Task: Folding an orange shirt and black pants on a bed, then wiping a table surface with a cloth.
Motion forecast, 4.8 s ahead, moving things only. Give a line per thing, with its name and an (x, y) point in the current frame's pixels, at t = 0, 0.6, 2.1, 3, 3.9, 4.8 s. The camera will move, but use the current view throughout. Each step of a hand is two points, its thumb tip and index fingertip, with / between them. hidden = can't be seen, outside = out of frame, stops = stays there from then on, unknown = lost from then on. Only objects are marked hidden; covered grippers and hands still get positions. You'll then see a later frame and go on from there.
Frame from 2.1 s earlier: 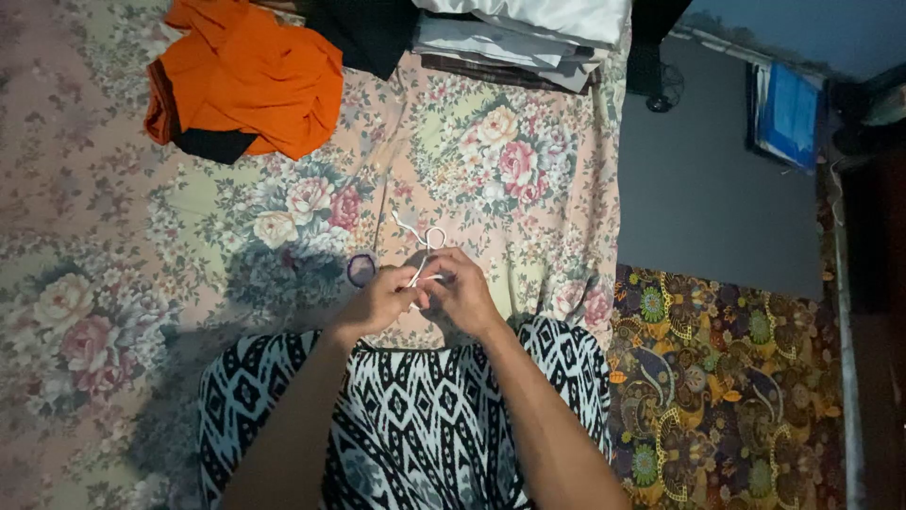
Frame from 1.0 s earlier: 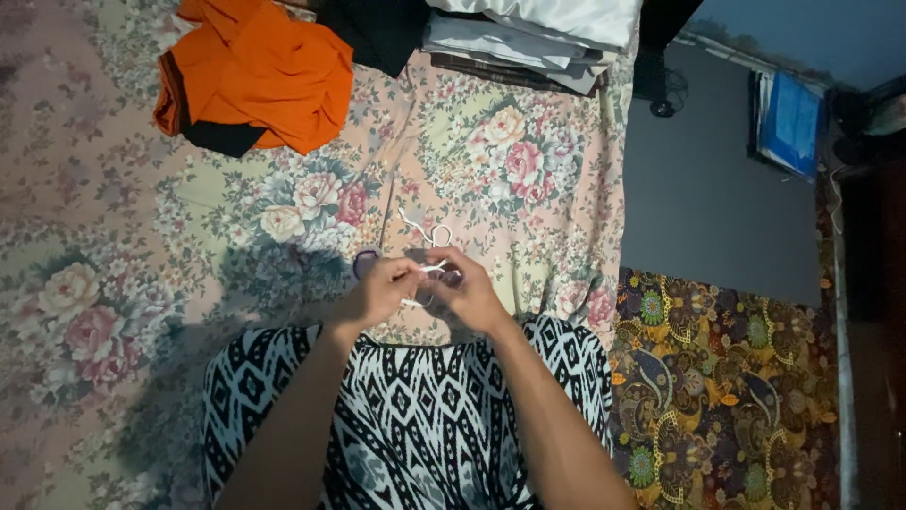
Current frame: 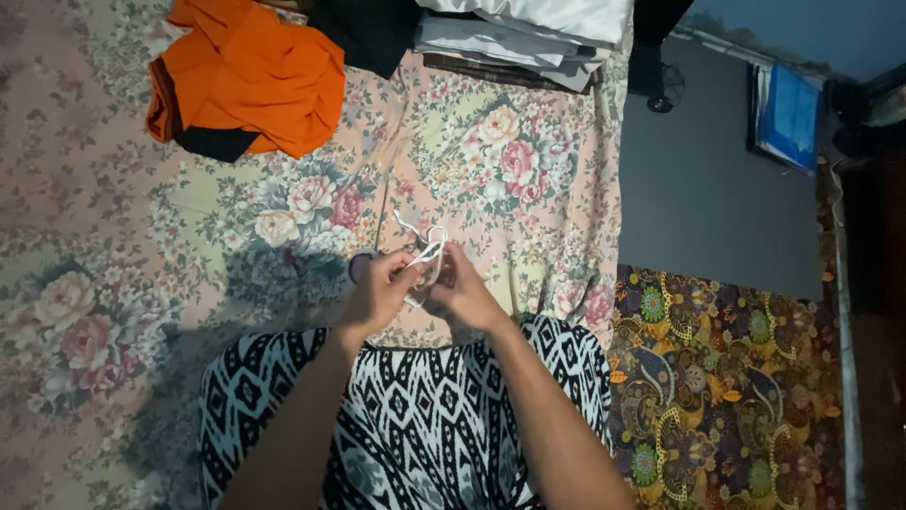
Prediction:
orange polo shirt: (249, 82) (249, 82) (249, 82) (249, 82) (400, 265) (402, 277)
white cord: (428, 255) (427, 271) (449, 245) (573, 215) stops
small round purple container: (361, 268) (361, 268) (382, 252) (560, 176) (567, 189) (567, 189)
left hand: (419, 268)/(423, 271) (403, 264)/(408, 270) (405, 269)/(384, 221) (321, 179)/(294, 147) (372, 307)/(356, 259) (377, 302)/(371, 269)
right hand: (425, 289)/(428, 253) (445, 248)/(430, 254) (394, 259)/(394, 266) (560, 182)/(601, 172) (486, 242)/(472, 231) (485, 258)/(480, 249)

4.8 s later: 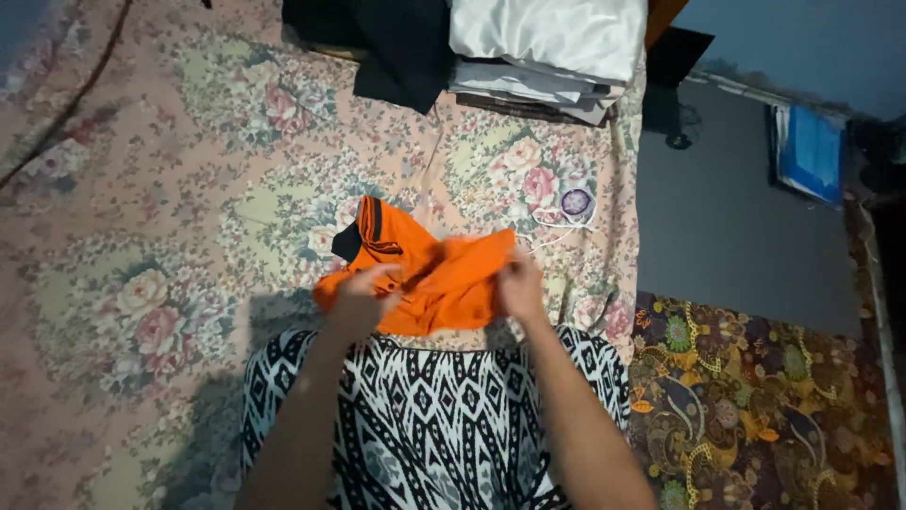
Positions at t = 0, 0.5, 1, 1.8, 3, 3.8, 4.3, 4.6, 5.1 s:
orange polo shirt: (425, 280) (460, 275) (444, 258) (447, 273) (451, 265) stops
left hand: (401, 297)/(397, 269) (358, 286)/(354, 288) (351, 260)/(350, 248) (350, 275)/(340, 281) (354, 281)/(352, 262) (350, 278)/(359, 274) (350, 279)/(355, 270) (350, 281)/(353, 275) (333, 272)/(334, 265)
right hand: (501, 264)/(496, 256) (591, 255)/(584, 248) (512, 279)/(541, 253) (526, 276)/(528, 278) (562, 269)/(556, 264) (555, 262)/(551, 263) (553, 262)/(548, 266) (551, 263)/(546, 266) (577, 266)/(571, 273)

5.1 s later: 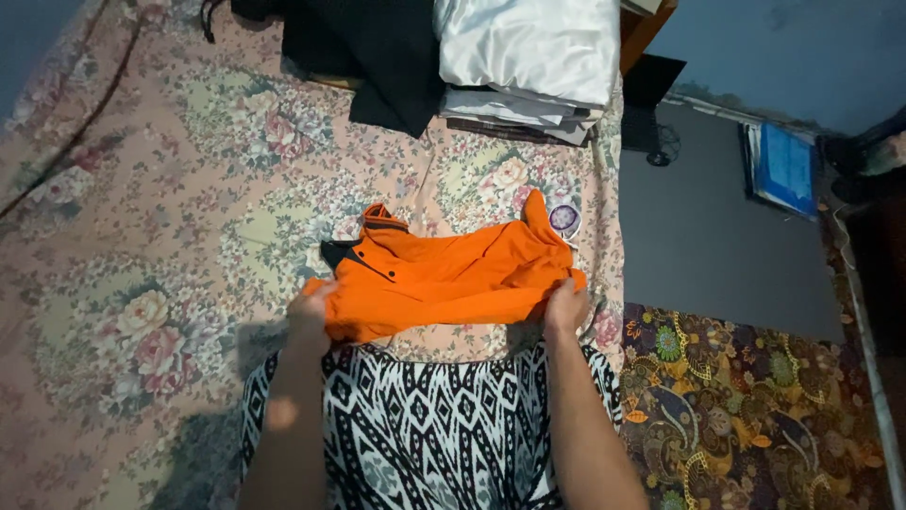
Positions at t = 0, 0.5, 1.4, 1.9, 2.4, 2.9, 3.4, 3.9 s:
orange polo shirt: (446, 278) (447, 286) (419, 53) (448, 220) (442, 235) (437, 237) (437, 235) (433, 187)
left hand: (332, 288)/(332, 282) (361, 310)/(348, 322) (218, 6)/outside (294, 279)/(295, 280) (312, 325)/(320, 314) (283, 336)/(300, 301) (276, 316)/(279, 300) (242, 177)/(250, 161)
right hand: (569, 277)/(563, 284) (558, 279)/(550, 285) (670, 53)/(639, 41) (586, 267)/(572, 272) (595, 285)/(592, 285) (590, 305)/(588, 304) (601, 308)/(608, 298) (650, 185)/(639, 175)

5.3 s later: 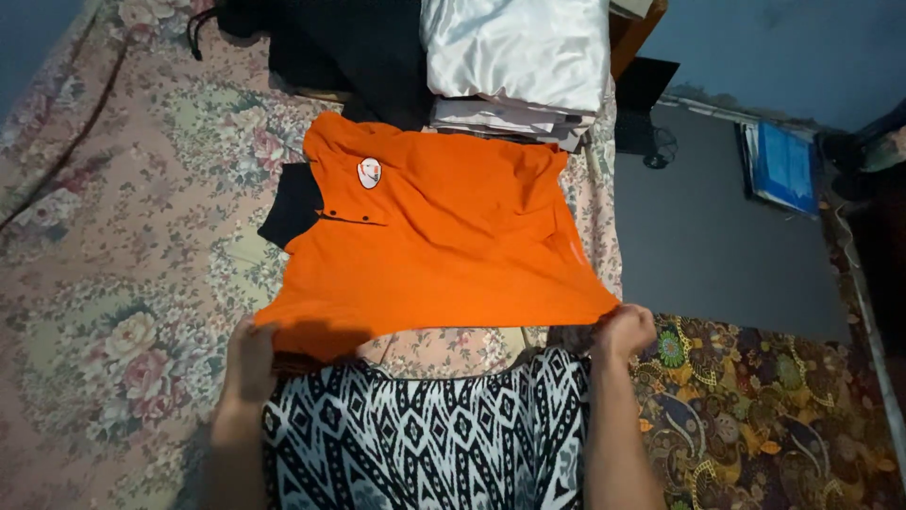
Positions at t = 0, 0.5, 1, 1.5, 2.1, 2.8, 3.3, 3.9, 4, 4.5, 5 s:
orange polo shirt: (432, 234) (431, 237) (432, 243) (433, 210) (431, 202) (431, 207) (431, 208) (422, 216) stops
left hand: (275, 324)/(282, 324) (264, 317)/(291, 309) (274, 322)/(293, 325) (271, 258)/(284, 240) (284, 236)/(282, 215) (287, 266)/(289, 263) (291, 269)/(292, 272) (268, 276)/(268, 281) (286, 278)/(280, 279) (268, 266)/(250, 259) (278, 280)/(281, 277)
right hand: (623, 310)/(616, 308) (616, 310)/(607, 306) (610, 312)/(598, 308) (587, 283)/(593, 269) (591, 270)/(601, 253) (577, 276)/(579, 275) (568, 277)/(575, 271) (569, 283)/(569, 287) (568, 286)/(569, 289) (569, 282)/(568, 282) (568, 279)/(559, 280)

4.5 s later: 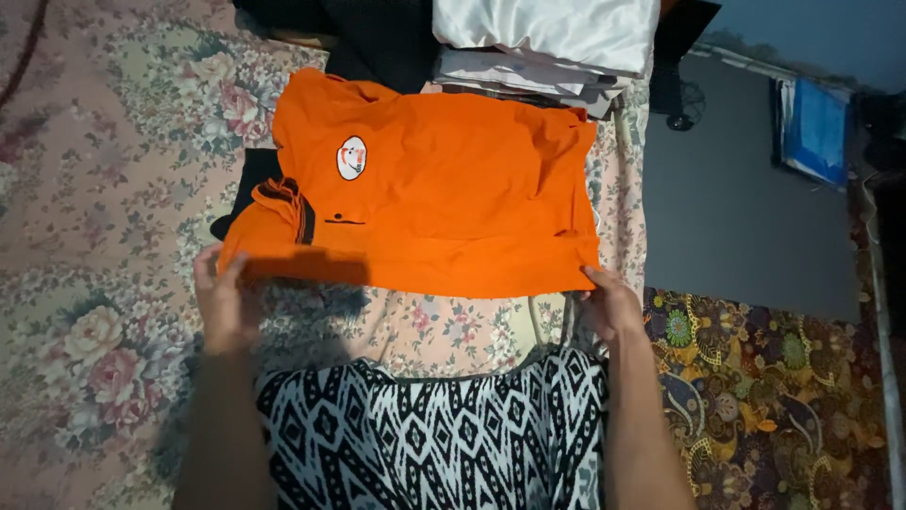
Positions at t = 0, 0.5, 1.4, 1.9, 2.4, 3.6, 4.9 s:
orange polo shirt: (422, 195) (421, 192) (401, 213) (367, 128) (413, 217) (418, 235) (420, 229)
left hand: (243, 253)/(222, 243) (259, 262)/(262, 257) (68, 130)/(67, 116) outside (247, 316)/(225, 299) (275, 263)/(256, 237) (277, 176)/(269, 182)
right hand: (589, 271)/(587, 270) (588, 268)/(576, 267) (661, 181)/(643, 176) (749, 157)/(726, 111) (590, 278)/(581, 279) (344, 254)/(356, 224) (539, 162)/(530, 149)

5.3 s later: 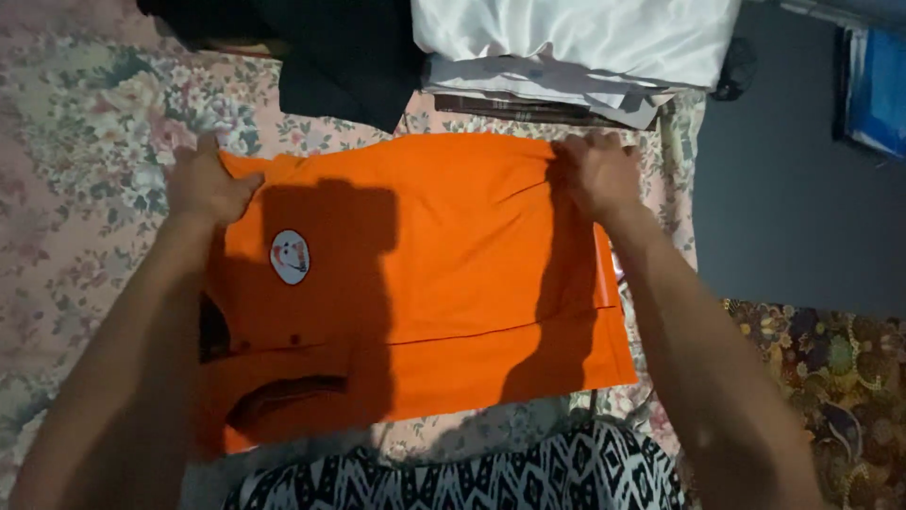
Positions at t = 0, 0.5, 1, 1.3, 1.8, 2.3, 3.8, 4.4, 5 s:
orange polo shirt: (411, 280) (398, 288) (405, 318) (402, 328) (406, 331) (414, 329) (397, 311) (325, 350) (307, 344)
left hand: (255, 168)/(203, 124) (188, 186)/(165, 175) (245, 360)/(225, 338) (203, 361)/(210, 382) (226, 407)/(207, 395) (228, 290)/(231, 263) (261, 339)/(250, 320) (411, 355)/(400, 317) (251, 338)/(252, 338)
right hand: (568, 172)/(564, 142) (612, 181)/(614, 179) (598, 290)/(598, 282) (611, 296)/(621, 283) (610, 299)/(621, 294) (584, 237)/(606, 220) (579, 299)/(608, 307) (413, 373)/(414, 335) (420, 369)/(412, 345)

